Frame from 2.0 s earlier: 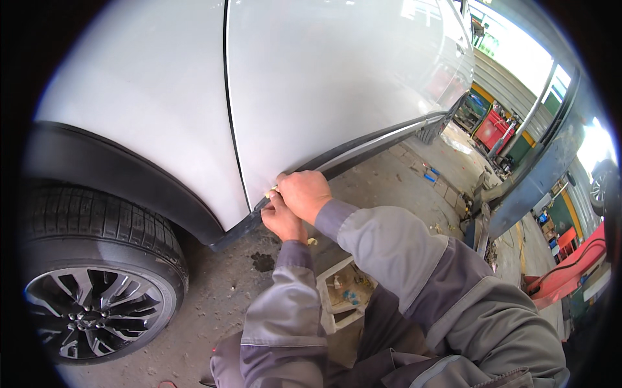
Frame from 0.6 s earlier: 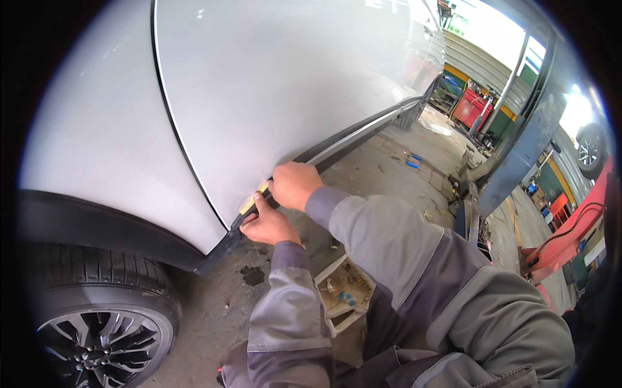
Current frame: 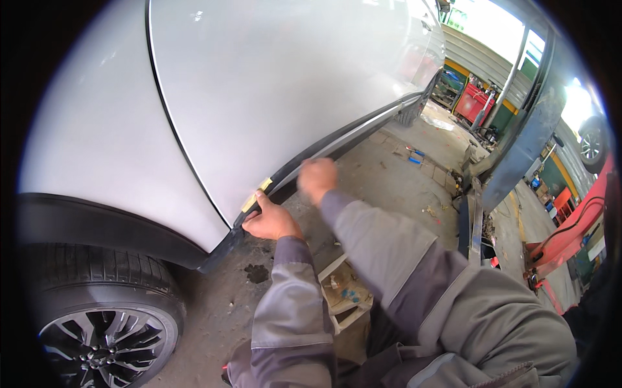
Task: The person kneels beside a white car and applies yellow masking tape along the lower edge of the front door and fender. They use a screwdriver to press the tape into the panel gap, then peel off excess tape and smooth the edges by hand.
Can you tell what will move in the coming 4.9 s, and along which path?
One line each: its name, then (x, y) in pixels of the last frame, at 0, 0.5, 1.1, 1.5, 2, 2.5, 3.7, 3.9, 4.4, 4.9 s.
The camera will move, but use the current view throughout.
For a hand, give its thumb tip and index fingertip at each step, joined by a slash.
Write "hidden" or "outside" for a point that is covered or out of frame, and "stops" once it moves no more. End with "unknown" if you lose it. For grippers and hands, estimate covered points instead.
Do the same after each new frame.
long strip of yellow masking tape: hidden hidden hidden hidden hidden hidden (276, 208) (264, 202) (255, 195) (257, 193)
left hand: (255, 191)/(256, 211) (253, 194)/(255, 212) (247, 202)/(257, 212) (242, 206)/(255, 208) (241, 206)/(255, 204) (244, 207)/(256, 206) (260, 216)/(262, 215) (250, 215)/(248, 214) (247, 207)/(245, 207) (247, 203)/(246, 204)
right hand: (301, 159)/(304, 170) (265, 190)/(285, 193) (272, 181)/(280, 193) (260, 192)/(270, 195) (267, 197)/(272, 198) (290, 203)/(294, 206) (295, 201)/(303, 196) (280, 190)/(292, 186) (273, 186)/(283, 187) (272, 184)/(284, 187)

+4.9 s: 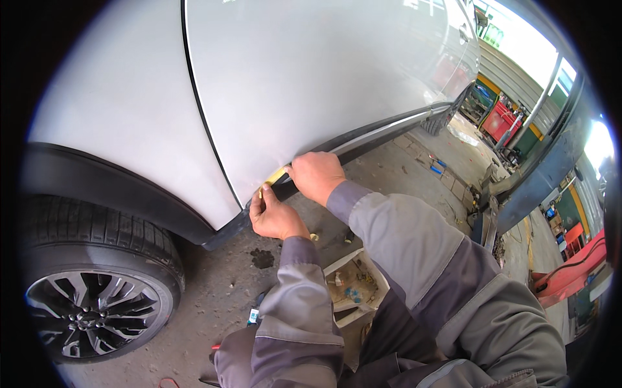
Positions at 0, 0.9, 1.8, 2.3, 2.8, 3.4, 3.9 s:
long strip of yellow masking tape: (275, 178) (271, 179) (271, 178) (262, 185) (266, 179) (265, 179) (254, 184)
left hand: (263, 186)/(262, 186) (264, 184)/(274, 200) (255, 188)/(274, 187) (273, 174)/(282, 181) (274, 172)/(283, 185) (302, 185)/(287, 188) (291, 202)/(290, 168)
right hand: (292, 170)/(303, 175) (287, 170)/(302, 173) (291, 170)/(300, 172) (289, 173)/(297, 174) (301, 168)/(305, 169) (302, 159)/(302, 161) (295, 163)/(296, 162)

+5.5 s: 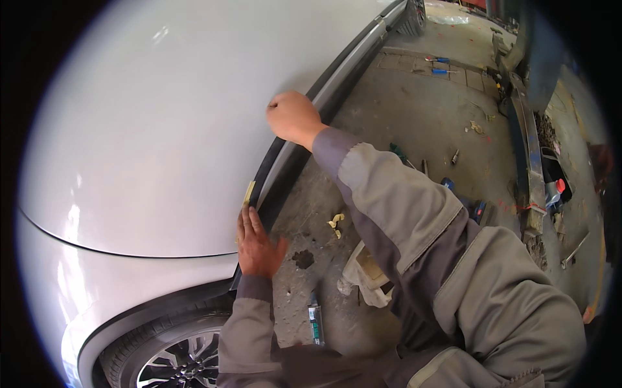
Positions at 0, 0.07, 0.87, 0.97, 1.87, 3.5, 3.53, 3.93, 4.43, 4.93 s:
roll of yellow masking tape: hidden hidden hidden hidden (263, 188) (272, 314) (272, 314) (270, 314) (271, 314) (272, 306)
left hand: (283, 232)/(251, 203) (281, 238)/(250, 209) (261, 243)/(250, 203) (253, 254)/(244, 214) (270, 230)/(284, 219) (260, 305)/(262, 297) (260, 305)/(262, 297) (258, 305)/(260, 297) (261, 305)/(262, 297) (261, 299)/(260, 291)
right hand: (276, 110)/(274, 114) (275, 110)/(272, 114) (269, 115)/(266, 117) (270, 115)/(266, 118) (271, 194)/(281, 193) (248, 231)/(259, 227) (247, 230)/(259, 227) (247, 224)/(260, 227) (243, 233)/(261, 226) (253, 208)/(266, 220)

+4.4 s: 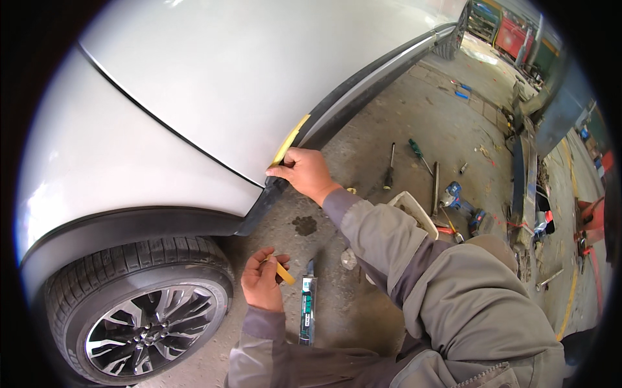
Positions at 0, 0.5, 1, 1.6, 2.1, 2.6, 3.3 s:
roll of yellow masking tape: (280, 272) (282, 262) (287, 238) (291, 214) (311, 223) (306, 202) (282, 174)
left hand: (270, 258)/(271, 249) (273, 250)/(271, 242) (273, 223)/(268, 219) (284, 218)/(282, 216) (298, 225)/(294, 220) (297, 218)/(294, 222) (288, 196)/(272, 193)
right hand: (268, 171)/(290, 168) (291, 145)/(299, 163) (286, 238)/(278, 238) (305, 221)/(305, 213) (323, 229)/(324, 220) (312, 209)/(304, 197) (292, 170)/(299, 169)

